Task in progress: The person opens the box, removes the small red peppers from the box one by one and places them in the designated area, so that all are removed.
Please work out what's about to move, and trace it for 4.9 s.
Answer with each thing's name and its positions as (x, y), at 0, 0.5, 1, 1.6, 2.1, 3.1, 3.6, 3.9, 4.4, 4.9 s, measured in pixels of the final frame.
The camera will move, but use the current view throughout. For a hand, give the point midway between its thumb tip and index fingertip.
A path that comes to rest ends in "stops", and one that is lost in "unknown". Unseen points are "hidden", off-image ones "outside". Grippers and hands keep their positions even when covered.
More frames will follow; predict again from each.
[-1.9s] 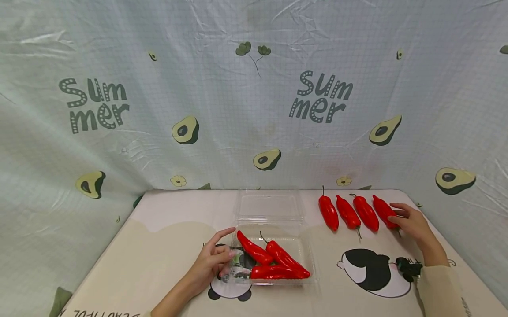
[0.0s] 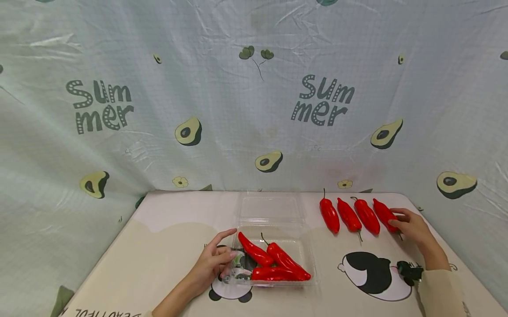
right hand: (389, 215) (389, 214) (390, 208) (378, 198) (358, 192) (337, 196) (332, 198) (331, 199) (326, 201) (318, 204)

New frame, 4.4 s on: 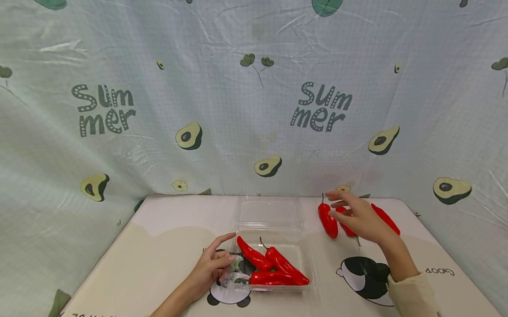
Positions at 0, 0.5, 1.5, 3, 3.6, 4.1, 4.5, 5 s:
right hand: (324, 205) (317, 208) (296, 221) (270, 253) (267, 258) stops

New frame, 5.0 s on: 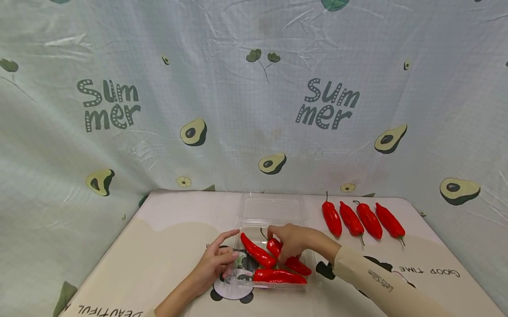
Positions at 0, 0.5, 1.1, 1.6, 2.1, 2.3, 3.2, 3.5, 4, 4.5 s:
red pepper: (287, 258) (287, 252) (292, 247) (300, 243) (317, 245) (321, 245) (336, 239) (341, 238) (354, 235) (361, 241)
right hand: (271, 255) (271, 247) (277, 238) (286, 230) (304, 230) (309, 230) (325, 222) (331, 219) (345, 216) (351, 224)

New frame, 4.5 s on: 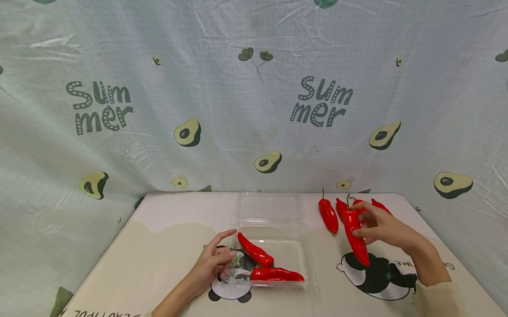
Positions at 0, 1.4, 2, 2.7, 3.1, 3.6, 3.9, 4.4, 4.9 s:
red pepper: (356, 238) (357, 252) (359, 255) (358, 259) (357, 257) stops
right hand: (347, 221) (348, 238) (350, 244) (348, 247) (348, 243) stops

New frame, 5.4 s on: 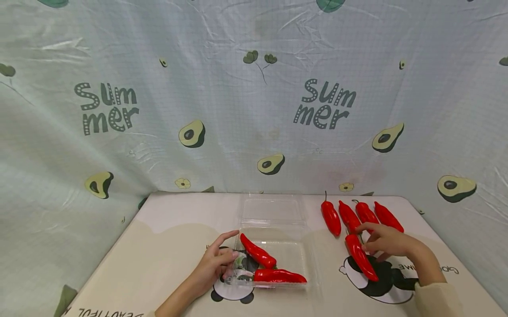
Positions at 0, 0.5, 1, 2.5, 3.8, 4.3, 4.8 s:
right hand: (355, 241) (356, 233) (345, 225) (289, 229) (248, 243) (245, 253) (249, 254)

